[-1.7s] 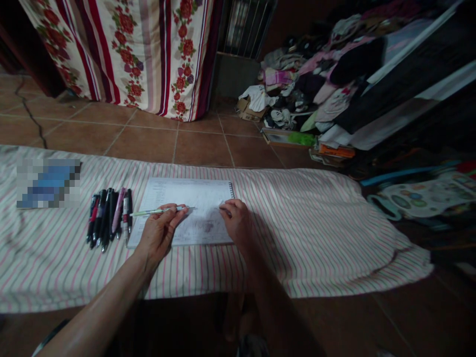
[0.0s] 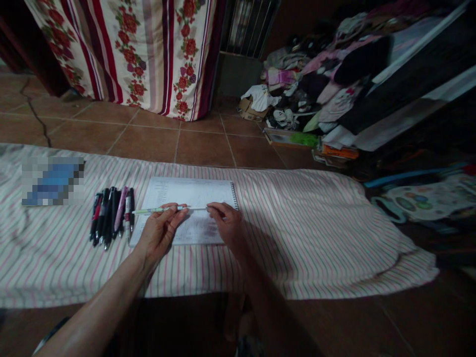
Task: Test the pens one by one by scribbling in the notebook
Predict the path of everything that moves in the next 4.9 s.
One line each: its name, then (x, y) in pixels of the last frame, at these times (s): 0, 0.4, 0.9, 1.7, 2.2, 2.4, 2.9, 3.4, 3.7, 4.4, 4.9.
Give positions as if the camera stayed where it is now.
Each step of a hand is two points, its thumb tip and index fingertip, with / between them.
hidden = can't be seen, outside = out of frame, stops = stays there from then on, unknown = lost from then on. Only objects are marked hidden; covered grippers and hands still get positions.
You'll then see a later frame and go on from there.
light green and white pen: (161, 209) (152, 208) (169, 209) (175, 213) (175, 213) (174, 214) (175, 215) stops
thin white ink refill: (199, 209) (212, 199) (199, 204) (191, 209) stops
left hand: (176, 209)/(176, 207) (167, 207)/(168, 204) (182, 212)/(183, 218) (181, 213)/(189, 223) (183, 214)/(188, 226) (187, 217)/(188, 233) (177, 224)/(179, 219) (175, 221)/(176, 219) (176, 222)/(176, 218) (179, 221)/(179, 221) (176, 219)/(177, 218)
right hand: (211, 209)/(206, 207) (229, 202)/(225, 201) (214, 211)/(211, 210) (196, 220)/(196, 217) (191, 222)/(189, 222) (193, 222)/(190, 221) (191, 224)/(190, 224) (228, 205)/(223, 201) (238, 207)/(234, 203) (231, 206)/(228, 204) (225, 204)/(223, 202)

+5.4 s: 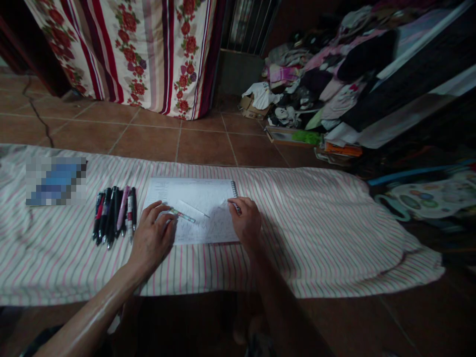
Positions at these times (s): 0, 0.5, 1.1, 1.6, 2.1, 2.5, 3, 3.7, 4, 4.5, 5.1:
light green and white pen: (178, 213) (179, 213) (180, 214) (180, 215) (182, 211) (174, 215) (166, 216) (173, 213) (176, 211) (181, 212) (184, 209)
thin white ink refill: (194, 208) (194, 208) (194, 208) (194, 208) (195, 207) (196, 210) (192, 207) (196, 208) (197, 208) (201, 209) (217, 204)
left hand: (174, 221)/(176, 218) (174, 222)/(178, 215) (178, 222)/(184, 210) (179, 220)/(186, 213) (178, 215)/(183, 211) (173, 219)/(175, 212) (170, 216)/(172, 207) (174, 215)/(179, 207) (176, 213)/(180, 206) (182, 215)/(185, 208) (183, 214)/(186, 208)
right hand: (231, 204)/(228, 202) (224, 205)/(222, 204) (203, 215)/(203, 215) (205, 212)/(203, 214) (209, 210)/(207, 211) (207, 212)/(205, 213) (207, 214)/(204, 214) (209, 213)/(206, 213) (210, 211)/(207, 212) (215, 211)/(211, 210) (235, 206)/(231, 205)

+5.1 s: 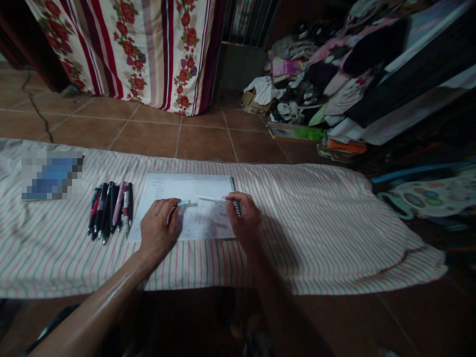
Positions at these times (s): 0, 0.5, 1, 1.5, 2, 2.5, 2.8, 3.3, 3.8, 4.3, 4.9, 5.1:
light green and white pen: (180, 204) (186, 205) (186, 206) (187, 207) stops
thin white ink refill: (213, 199) (215, 205) (212, 205) (211, 206) (208, 207) (205, 210) hidden hidden hidden hidden hidden hidden
left hand: (178, 210)/(182, 203) (184, 210)/(185, 204) (184, 211)/(185, 204) (185, 211)/(186, 205) (188, 213)/(189, 207) (191, 215)/(192, 210) (191, 215)/(193, 210) (190, 213)/(192, 208) stops
right hand: (232, 201)/(227, 200) (234, 205)/(230, 205) (233, 206)/(228, 206) (229, 207)/(225, 206) (219, 207)/(217, 204) (210, 208)/(208, 207) (205, 210)/(205, 210) (205, 211)/(204, 205) (207, 209)/(205, 205) (236, 198)/(233, 194) (219, 208)/(219, 204) (219, 208)/(219, 205)

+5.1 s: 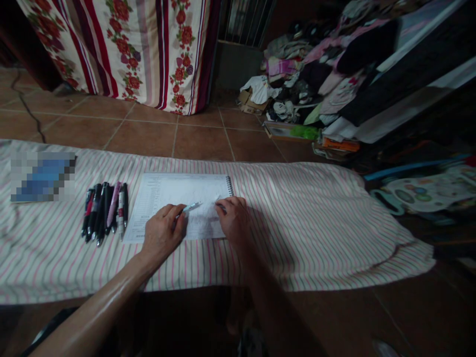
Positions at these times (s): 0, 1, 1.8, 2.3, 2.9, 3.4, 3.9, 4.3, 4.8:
right hand: (216, 207)/(215, 205) (217, 202)/(214, 200) (215, 199)/(213, 199) (212, 202)/(211, 200) (211, 204)/(208, 201) stops

